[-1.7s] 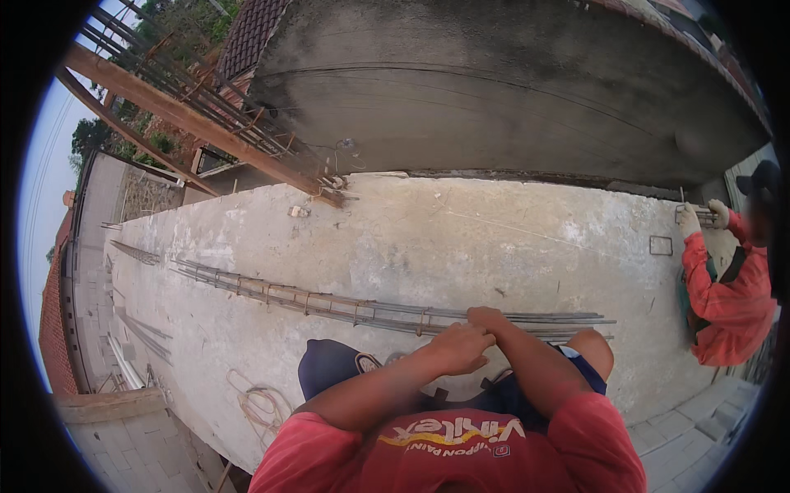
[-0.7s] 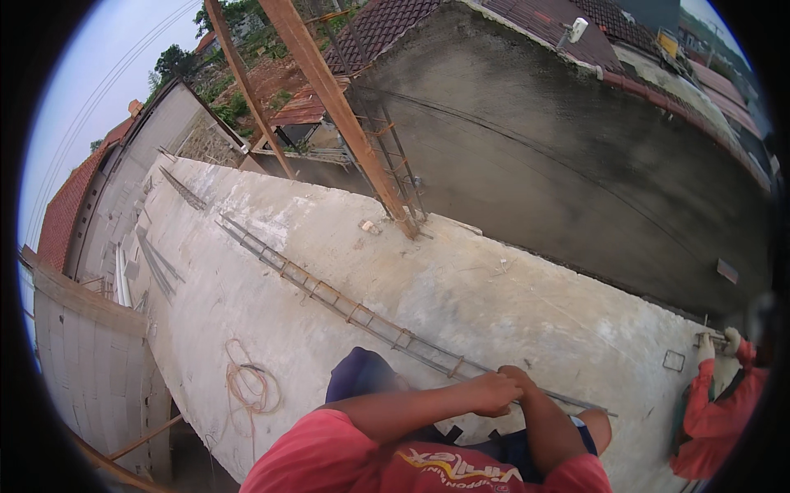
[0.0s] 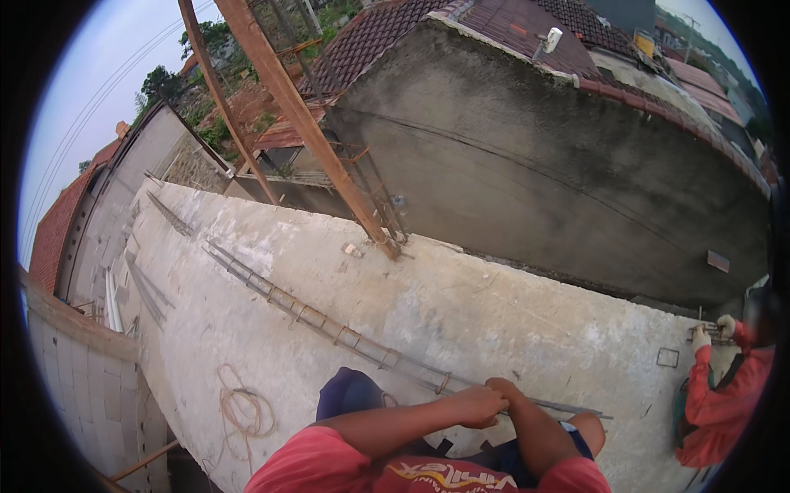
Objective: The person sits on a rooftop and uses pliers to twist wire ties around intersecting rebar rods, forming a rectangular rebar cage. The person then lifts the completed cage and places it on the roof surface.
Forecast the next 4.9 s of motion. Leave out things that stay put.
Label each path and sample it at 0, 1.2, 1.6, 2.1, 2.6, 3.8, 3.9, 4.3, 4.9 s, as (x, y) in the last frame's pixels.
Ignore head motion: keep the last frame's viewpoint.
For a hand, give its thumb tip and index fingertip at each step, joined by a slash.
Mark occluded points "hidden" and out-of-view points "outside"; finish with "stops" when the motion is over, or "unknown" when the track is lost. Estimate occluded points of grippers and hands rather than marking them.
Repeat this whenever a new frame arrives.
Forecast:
long rebar cage: (360, 345) (364, 348) (410, 368) (417, 369) (416, 367) (426, 361) stops
left hand: (494, 421)/(498, 410) (495, 422)/(500, 411) (492, 421)/(499, 408) (487, 423)/(496, 409) (491, 421)/(500, 407) (495, 409)/(501, 393) stops
right hand: (486, 399)/(490, 399) (485, 399)/(489, 398) (481, 397)/(481, 395) (477, 396)/(479, 395) (478, 394)/(479, 391) (484, 382)/(485, 378) (483, 383)/(485, 378) (479, 383)/(484, 378) (474, 386)/(478, 369)

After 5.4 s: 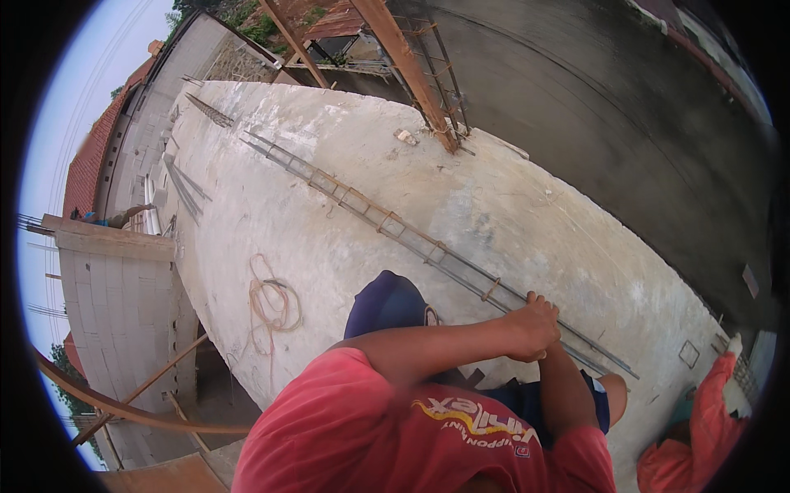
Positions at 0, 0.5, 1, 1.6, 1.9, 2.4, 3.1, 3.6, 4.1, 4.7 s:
long rebar cage: (420, 244) (403, 226) (393, 223) (393, 222) (423, 243) (483, 286) (496, 294) (493, 291) (476, 279) (494, 276)
left hand: (538, 354)/(547, 331) (584, 378)/(604, 352) outside/(449, 441) (355, 458)/(463, 397) (542, 333)/(562, 301) (531, 283)/(531, 263) (530, 292)/(533, 271) (531, 291)/(534, 269) (513, 249)/(514, 230) (395, 238)/(392, 227)

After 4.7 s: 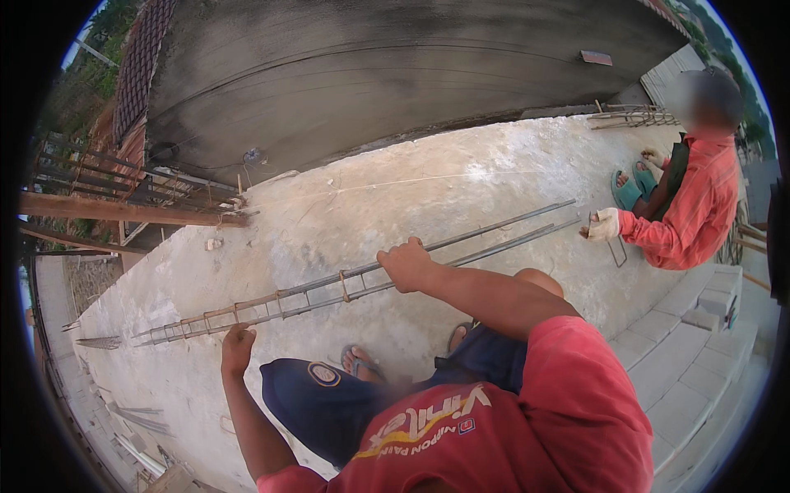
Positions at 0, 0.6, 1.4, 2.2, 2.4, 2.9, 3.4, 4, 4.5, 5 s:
long rebar cage: (336, 290) (364, 232) (365, 240) (405, 232) (424, 217) (450, 215) (458, 184) (488, 108) (434, 125) (406, 137)
left hand: (253, 332)/(247, 325) (265, 309)/(231, 271) (283, 276)/(282, 259) (329, 208)/(297, 183) (293, 288)/(274, 247) (308, 283)/(310, 264) (417, 212)/(417, 192) (456, 118)/(454, 107) (398, 138)/(402, 122) (374, 149)/(378, 132)
right hand: (403, 279)/(392, 262) (496, 190)/(481, 174) (555, 183)/(539, 163) (443, 220)/(425, 202) (467, 213)/(446, 196) (511, 201)/(495, 185) (494, 197)/(476, 150) (532, 96)/(514, 79) (474, 117)/(456, 100) (445, 128)/(424, 111)

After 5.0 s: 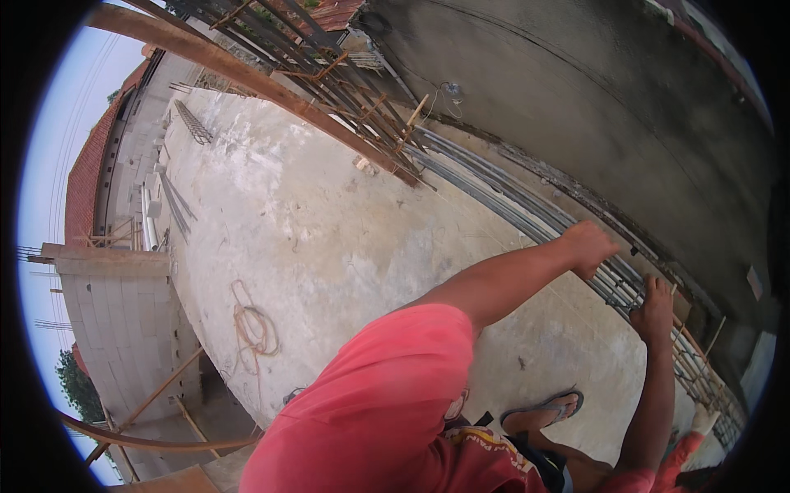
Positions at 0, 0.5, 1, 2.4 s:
long rebar cage: (617, 283) (600, 262) (579, 250) (586, 254)
left hand: (589, 265)/(605, 253) (569, 247)/(587, 234) (543, 232)/(559, 219) (551, 239)/(565, 227)
right hand: (644, 310)/(648, 279) (630, 293)/(632, 260) (604, 280)/(608, 244) (603, 281)/(611, 242)

